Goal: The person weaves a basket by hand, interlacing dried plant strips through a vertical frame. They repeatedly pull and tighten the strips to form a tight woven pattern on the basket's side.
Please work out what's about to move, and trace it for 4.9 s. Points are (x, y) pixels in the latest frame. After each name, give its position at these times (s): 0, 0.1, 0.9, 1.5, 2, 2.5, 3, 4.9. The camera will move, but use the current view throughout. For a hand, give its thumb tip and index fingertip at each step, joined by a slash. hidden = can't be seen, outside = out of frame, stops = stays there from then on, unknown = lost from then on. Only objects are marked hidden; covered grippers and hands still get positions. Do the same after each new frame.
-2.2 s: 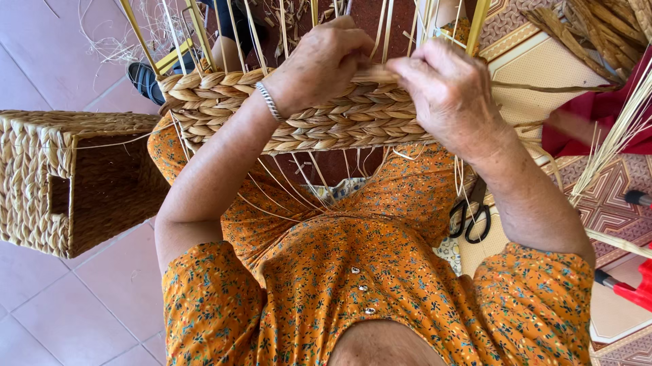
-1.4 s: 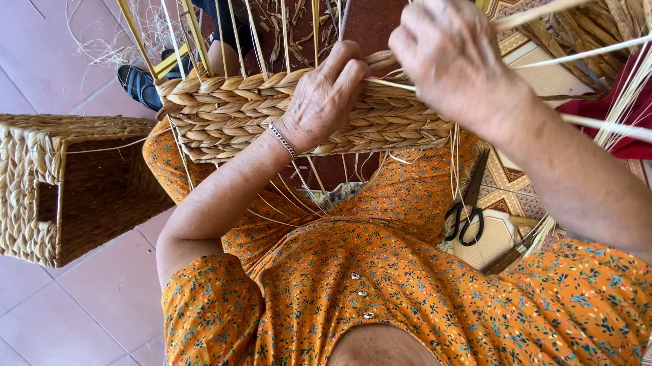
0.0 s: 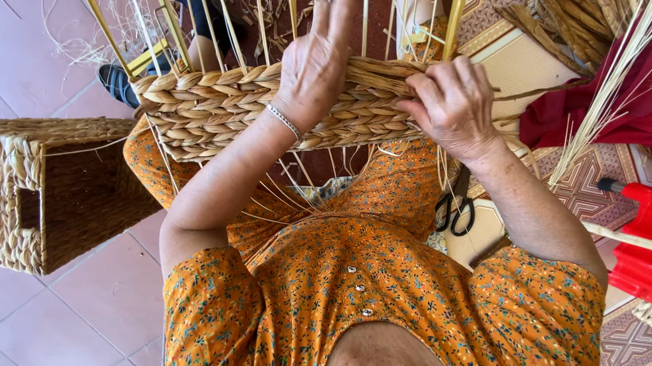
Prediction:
partly woven basket on yellow frame: (285, 105) (288, 105) (294, 109) (295, 108) (288, 107) (295, 110) (298, 112) (312, 98)
dried brown weaving strips: (407, 75) (405, 76) (442, 67) (425, 86) (427, 81) (449, 50) (443, 86) (465, 60)
left hand: (332, 44)/outside (336, 56)/(345, 38) (371, 58)/(372, 46) (371, 45)/(359, 30) (373, 49)/(381, 36) (381, 78)/(396, 64) (396, 60)/(389, 49) (389, 61)/(384, 56)
right hand: (405, 97)/(416, 81) (411, 90)/(416, 81) (444, 53)/(443, 56) (393, 70)/(410, 64) (417, 102)/(425, 83) (451, 42)/(454, 39) (417, 67)/(433, 55) (569, 16)/(563, 20)

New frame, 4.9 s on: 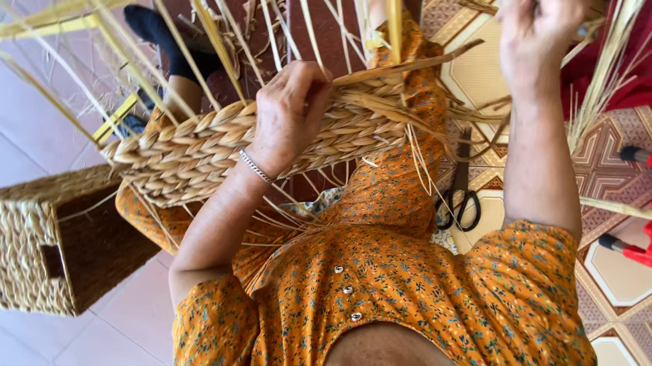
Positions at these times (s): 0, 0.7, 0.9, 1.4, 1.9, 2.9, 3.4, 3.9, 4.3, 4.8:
dried brown weaving strips: (402, 71) (381, 89) (372, 84) (388, 78) (388, 60) (393, 81) (398, 87) (412, 56) (415, 49) (411, 59)
left hand: (329, 86)/(320, 84) (325, 84)/(314, 85) (322, 64)/(293, 25) (333, 69)/(343, 54) (363, 78)/(343, 73) (340, 55)/(311, 6) (362, 58)/(364, 48) (364, 91)/(379, 61) (391, 76)/(362, 68) (356, 77)/(353, 70)
right hand: (502, 5)/(496, 10) (341, 78)/(357, 73) (354, 77)/(368, 71) (401, 85)/(414, 77) (401, 48)/(410, 47) (396, 82)/(411, 68) (412, 104)/(422, 104) (417, 45)/(428, 49) (424, 47)/(444, 46) (386, 66)/(407, 47)

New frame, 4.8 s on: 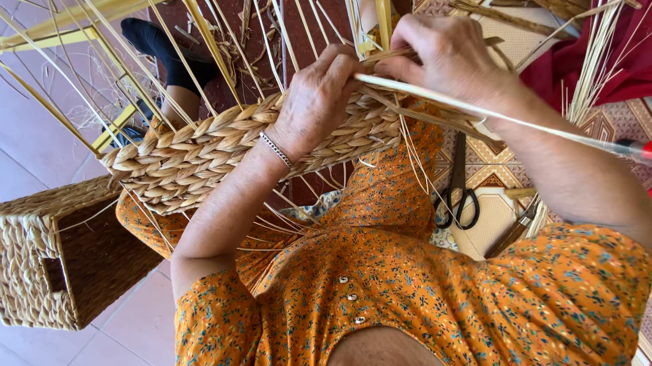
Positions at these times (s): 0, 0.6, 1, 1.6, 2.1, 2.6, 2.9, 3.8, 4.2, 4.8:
dried brown weaving strips: (407, 61) (407, 74) (441, 63) (413, 66) (424, 57) (444, 84) (454, 29) (273, 36) (250, 38) (443, 33)
left hand: (355, 80)/(352, 73) (354, 57)/(354, 21) (379, 86)/(384, 63) (371, 63)/(365, 54) (414, 82)/(369, 86) (403, 75)/(442, 35) (417, 25)/(410, 19) (261, 29)/(269, 24) (267, 43)/(264, 33) (271, 61)/(268, 52)
right hand: (384, 69)/(404, 49) (402, 116)/(418, 83) (486, 57)/(494, 45) (393, 92)/(391, 83) (377, 79)/(384, 62) (383, 67)/(386, 65) (383, 68)/(380, 65) (478, 18)/(460, 27) (477, 30)/(461, 49) (508, 10)/outside

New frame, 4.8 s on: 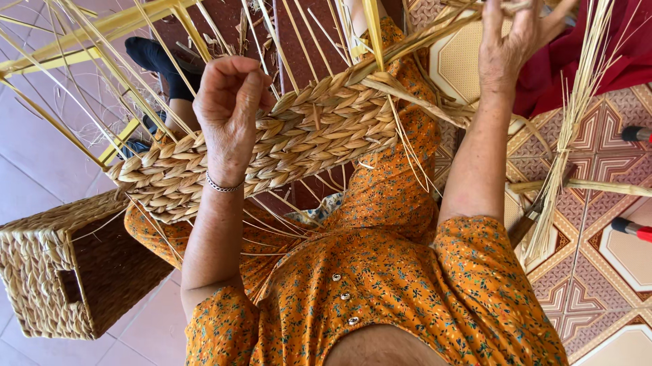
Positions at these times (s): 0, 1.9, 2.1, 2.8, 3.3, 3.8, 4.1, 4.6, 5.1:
partly woven basket on yellow frame: (253, 142) (247, 147) (248, 147) (248, 150) (250, 150) (249, 150) (252, 151) (251, 153) (245, 154)
dried brown weaving strips: (433, 33) (415, 50) (402, 63) (402, 57) (402, 63) (386, 33) (289, 56) (250, 64) (281, 209)
left hand: (256, 73)/(252, 65) (349, 69)/(343, 65) (361, 62)/(354, 60) (354, 73)/(349, 67) (356, 73)/(345, 74) (385, 67)/(379, 34) (307, 40)/(334, 51) (275, 60)/(302, 72) (365, 162)/(368, 152)
right hand: (496, 7)/outside (513, 3)/(505, 2) (396, 40)/(389, 34) unknown

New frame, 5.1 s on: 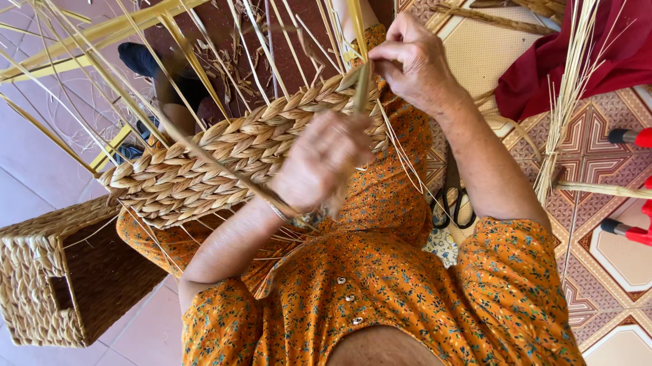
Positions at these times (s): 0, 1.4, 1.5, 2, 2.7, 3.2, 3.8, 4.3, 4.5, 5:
partly woven basket on yellow frame: (244, 148) (253, 137) (253, 138) (251, 136) (257, 138) (254, 142) (247, 146) (242, 145) stops
dried brown weaving strips: (280, 203) (295, 220) (295, 221) (296, 219) (311, 234) (324, 152) (289, 134) (370, 91) (359, 101) (364, 99)
left hand: (364, 158)/(367, 148) (344, 73)/(355, 54) (347, 72)/(355, 51) (343, 63)/(337, 53) (361, 92)/(352, 72) (303, 165)/(303, 164) (290, 151)/(264, 95) (351, 111)/(346, 108) (354, 93)/(335, 76) (347, 69)/(331, 63)
right hand: (374, 65)/(373, 58) (379, 65)/(366, 70) (379, 66)/(366, 70) (379, 74)/(373, 67) (365, 86)/(380, 55) (363, 89)/(369, 59) (375, 67)/(364, 53) (363, 56)/(366, 52) (352, 49)/(361, 45) (359, 51)/(361, 46)

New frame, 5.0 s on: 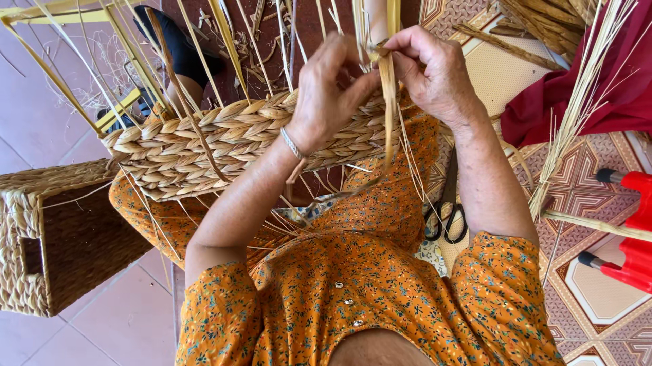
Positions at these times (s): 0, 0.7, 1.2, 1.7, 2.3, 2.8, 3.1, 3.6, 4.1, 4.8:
dried brown weaving strips: (389, 102) (337, 112) (348, 114) (352, 103) (292, 55) (354, 34) (343, 35) (320, 33) (269, 59) (330, 124)
left hand: (379, 69)/(364, 60) (331, 111)/(299, 19) (308, 109)/(317, 99) (301, 136)/(336, 126) (210, 46)/(236, 37) (220, 156)/(204, 123) unknown
right hand: (392, 53)/(394, 48) (374, 63)/(370, 65) (377, 53)/(392, 59) (375, 44)/(376, 45) (354, 70)/(360, 63) (377, 55)/(375, 49) (367, 69)/(366, 62) (369, 60)/(372, 61) (365, 59)/(362, 53) (347, 52)/(358, 60)

